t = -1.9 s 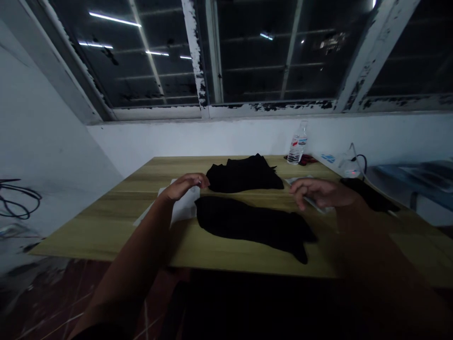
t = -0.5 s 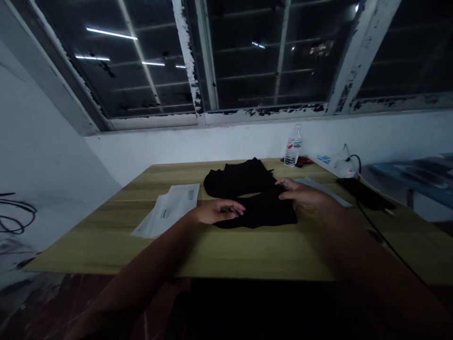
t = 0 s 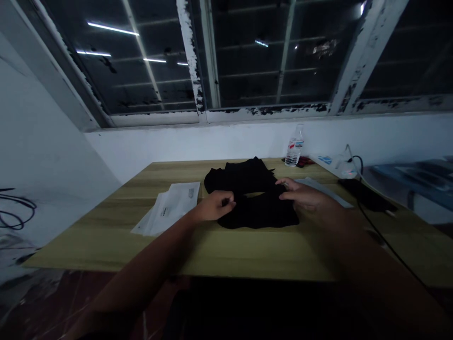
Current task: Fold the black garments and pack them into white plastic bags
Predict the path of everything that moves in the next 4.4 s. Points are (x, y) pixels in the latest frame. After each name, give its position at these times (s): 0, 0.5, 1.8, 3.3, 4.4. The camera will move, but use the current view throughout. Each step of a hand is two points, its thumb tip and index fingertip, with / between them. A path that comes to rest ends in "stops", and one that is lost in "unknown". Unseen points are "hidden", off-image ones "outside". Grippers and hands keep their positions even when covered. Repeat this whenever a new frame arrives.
black garment: (258, 210) (244, 209) (256, 252) (248, 236) (244, 223)
white translucent plastic bag: hidden hidden (249, 201) (235, 202) (239, 207)
left hand: (236, 204)/(230, 209) (206, 170)/(219, 180) (233, 215)/(232, 214) (231, 224)/(234, 221) (242, 211)/(255, 207)
right hand: (279, 198)/(274, 186) (257, 193)/(250, 177) (250, 237)/(242, 231) (254, 225)/(248, 215) (234, 262)/(235, 236)

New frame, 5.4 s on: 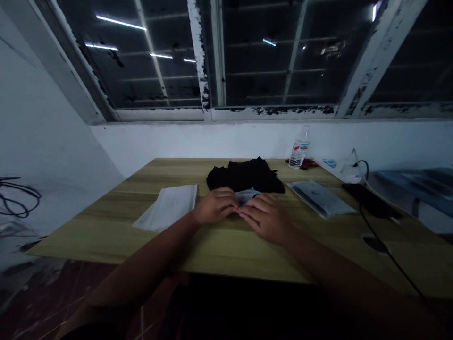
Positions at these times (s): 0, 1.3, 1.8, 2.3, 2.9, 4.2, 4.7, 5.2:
white translucent plastic bag: (246, 198) (297, 260) (370, 264) (316, 209) stops
black garment: hidden (244, 178) (244, 178) (244, 178) (242, 179) (244, 223) (243, 204) (263, 216)
left hand: (240, 210)/(238, 211) (247, 226)/(251, 223) (222, 190)/(224, 185) (214, 190)/(214, 184) (209, 188)/(212, 185) (205, 193)/(205, 194) (201, 194)/(196, 194) (242, 219)/(254, 209)
right hand: (241, 215)/(237, 213) (271, 249)/(262, 223) (344, 236)/(335, 212) (301, 194)/(301, 187) (278, 188)/(276, 188) (281, 208)/(279, 206) (286, 194)/(284, 189) (276, 193)/(274, 188)

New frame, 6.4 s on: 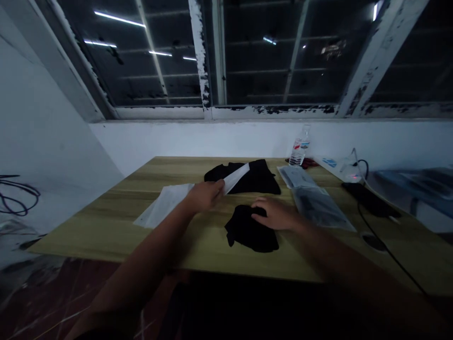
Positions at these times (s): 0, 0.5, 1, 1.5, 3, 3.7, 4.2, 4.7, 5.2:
black garment: (251, 229) (254, 240) (246, 231) (252, 235) (239, 218) hidden hidden hidden hidden
white translucent plastic bag: (232, 179) (247, 196) (246, 196) (229, 211) (232, 204) (239, 202) (243, 197) (242, 198) (247, 197)
left hand: (223, 192)/(222, 192) (231, 211)/(231, 211) (238, 202)/(234, 208) (238, 220)/(236, 219) (239, 203)/(252, 202) (227, 236)/(242, 207) (239, 209)/(239, 211) (242, 211)/(248, 209) (230, 201)/(239, 202)
right hand: (253, 214)/(250, 211) (253, 219)/(244, 221) (244, 228)/(241, 211) (256, 214)/(248, 208) (237, 239)/(239, 228) (250, 221)/(244, 203) (249, 215)/(246, 212) (252, 211)/(250, 215) (257, 204)/(256, 207)

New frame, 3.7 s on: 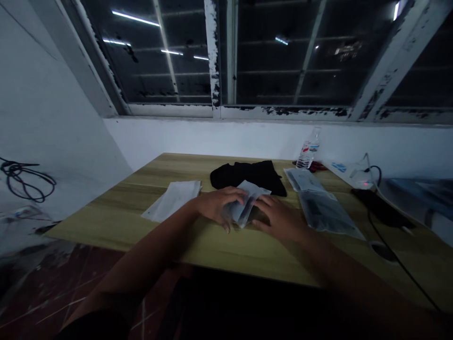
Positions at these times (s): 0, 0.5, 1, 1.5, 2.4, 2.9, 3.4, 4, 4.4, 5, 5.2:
white translucent plastic bag: (245, 201) (250, 196) (250, 197) (255, 197) (294, 158) (303, 175) stops
black garment: hidden hidden hidden hidden (249, 177) (249, 177) (247, 176) (255, 213) (255, 218) (253, 217) (251, 216)
left hand: (230, 235)/(246, 207) (244, 209)/(244, 211) (247, 211)/(253, 209) (235, 200)/(244, 202) (226, 180)/(226, 178) (213, 186)/(218, 183) (211, 184)/(214, 181) (210, 174)/(208, 182) (222, 194)/(219, 192) (215, 203)/(218, 192) (216, 196)/(214, 195)
right hand: (254, 221)/(248, 203) (254, 215)/(251, 212) (257, 212)/(254, 215) (262, 205)/(261, 208) (308, 164)/(301, 154) (290, 187)/(286, 183) (278, 193)/(275, 190) (298, 187)/(289, 190) (281, 194)/(278, 192) (288, 214)/(284, 206) (286, 215)/(285, 211)

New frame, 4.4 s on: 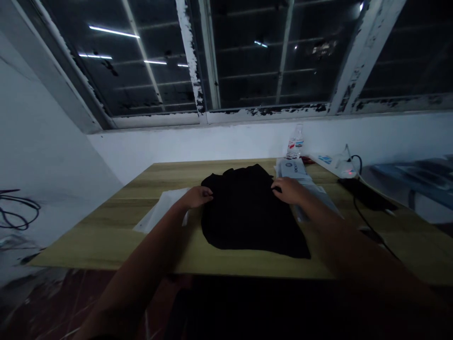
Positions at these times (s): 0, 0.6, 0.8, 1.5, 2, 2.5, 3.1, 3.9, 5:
black garment: (249, 219) (246, 218) (245, 217) (242, 208) (265, 214) (265, 215) (240, 221) (250, 243) (247, 233)
white translucent plastic bag: hidden hidden hidden hidden (170, 209) (170, 209) (175, 211) (236, 193) (238, 197)
left hand: (215, 198)/(212, 197) (209, 208)/(211, 198) (209, 201)/(207, 201) (201, 200)/(203, 192) (237, 213)/(247, 197) (241, 223)/(247, 215) (194, 196)/(191, 196) (232, 204)/(232, 202) (232, 212)/(241, 209)
right hand: (272, 191)/(270, 190) (280, 211)/(276, 203) (279, 212)/(278, 208) (278, 206)/(269, 197) (272, 194)/(269, 186) (271, 194)/(268, 186) (236, 248)/(226, 226) (246, 223)/(240, 216) (246, 221)/(240, 211)

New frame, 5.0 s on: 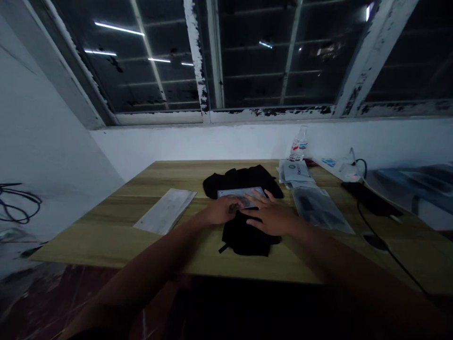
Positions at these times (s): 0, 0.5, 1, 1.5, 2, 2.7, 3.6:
black garment: (249, 234) (249, 235) (238, 224) (239, 220) (244, 215) hidden hidden
white translucent plastic bag: (241, 197) (237, 207) (236, 200) (238, 202) (242, 203) (247, 199) (244, 200)
left hand: (234, 212)/(243, 209) (235, 199)/(243, 200) (239, 210)/(251, 205) (243, 209)/(256, 206) (222, 238)/(242, 204) (232, 216)/(246, 199) (241, 207)/(238, 205)
right hand: (248, 222)/(241, 212) (260, 264)/(243, 234) (241, 231)/(233, 217) (239, 235)/(238, 222) (243, 220)/(251, 227) (240, 229)/(233, 209) (246, 207)/(241, 202)

